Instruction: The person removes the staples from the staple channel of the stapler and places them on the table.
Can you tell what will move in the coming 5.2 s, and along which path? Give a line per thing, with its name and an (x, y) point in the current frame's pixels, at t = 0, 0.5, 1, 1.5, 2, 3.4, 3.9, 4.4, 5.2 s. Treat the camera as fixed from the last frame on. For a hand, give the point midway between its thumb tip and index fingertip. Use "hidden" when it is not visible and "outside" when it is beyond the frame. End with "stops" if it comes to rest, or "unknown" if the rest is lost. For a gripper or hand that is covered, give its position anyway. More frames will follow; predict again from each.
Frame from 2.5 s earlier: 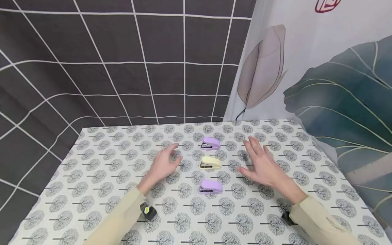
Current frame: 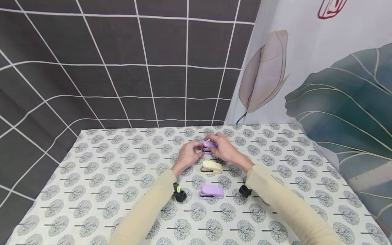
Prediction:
purple stapler: (209, 146) (209, 147) (209, 147) (211, 146) (213, 147) (216, 148) stops
right hand: (210, 145) (209, 145) (210, 144) (215, 142) (222, 142) (231, 143) (233, 144) (235, 146) (239, 139)

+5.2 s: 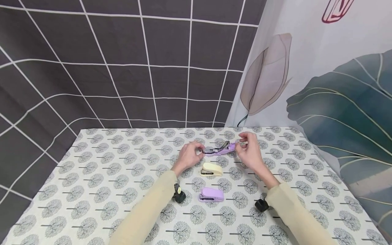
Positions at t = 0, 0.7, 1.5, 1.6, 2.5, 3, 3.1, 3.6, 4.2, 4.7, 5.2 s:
purple stapler: (219, 151) (211, 152) (208, 153) stops
right hand: (240, 142) (217, 153) (213, 154) (213, 154) (212, 153) stops

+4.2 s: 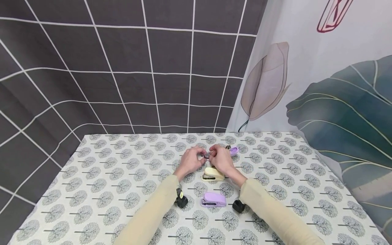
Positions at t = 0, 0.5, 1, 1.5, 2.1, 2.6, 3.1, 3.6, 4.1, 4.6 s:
purple stapler: (208, 157) (207, 157) (209, 157) (209, 157) (211, 157) (216, 158) (220, 157) stops
strip of metal staples: hidden hidden hidden hidden hidden hidden (227, 148) (236, 146) (242, 146) (246, 149)
right hand: (213, 155) (213, 156) (214, 155) (215, 154) (217, 153) (224, 152) (232, 150) (241, 148) (249, 148) (251, 154)

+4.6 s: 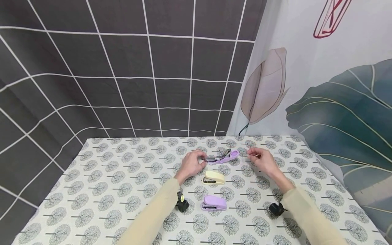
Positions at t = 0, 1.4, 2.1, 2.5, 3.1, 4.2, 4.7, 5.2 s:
strip of metal staples: (246, 152) (243, 160) (242, 161) (243, 162) hidden hidden hidden hidden
left hand: (210, 161) (210, 162) (209, 162) (210, 161) (203, 171) (210, 182) stops
right hand: (251, 157) (248, 163) (249, 164) (251, 166) (232, 171) (211, 177) stops

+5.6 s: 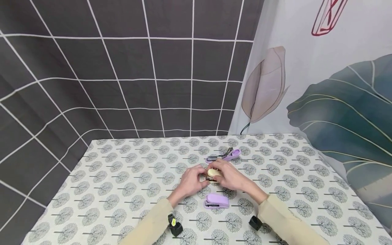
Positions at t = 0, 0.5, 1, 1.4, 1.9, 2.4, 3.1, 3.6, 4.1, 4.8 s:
yellow stapler: (214, 176) (214, 175) (217, 176) (219, 177) (220, 178) (221, 177) (224, 178) (224, 178) (225, 177) (219, 179)
right hand: (213, 175) (215, 173) (222, 172) (227, 172) (229, 173) (234, 174) (240, 176) (241, 177) (245, 171) (227, 177)

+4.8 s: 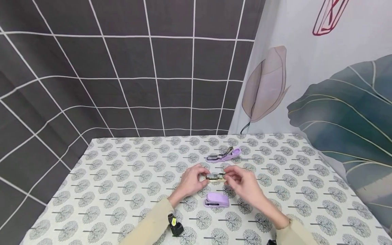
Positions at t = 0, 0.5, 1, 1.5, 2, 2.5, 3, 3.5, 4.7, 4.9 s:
yellow stapler: (219, 178) (214, 179) (212, 178) (211, 178) stops
right hand: (227, 177) (221, 178) (218, 181) (216, 181) (216, 181) (215, 181) (216, 180) (215, 181) (215, 177) (214, 176)

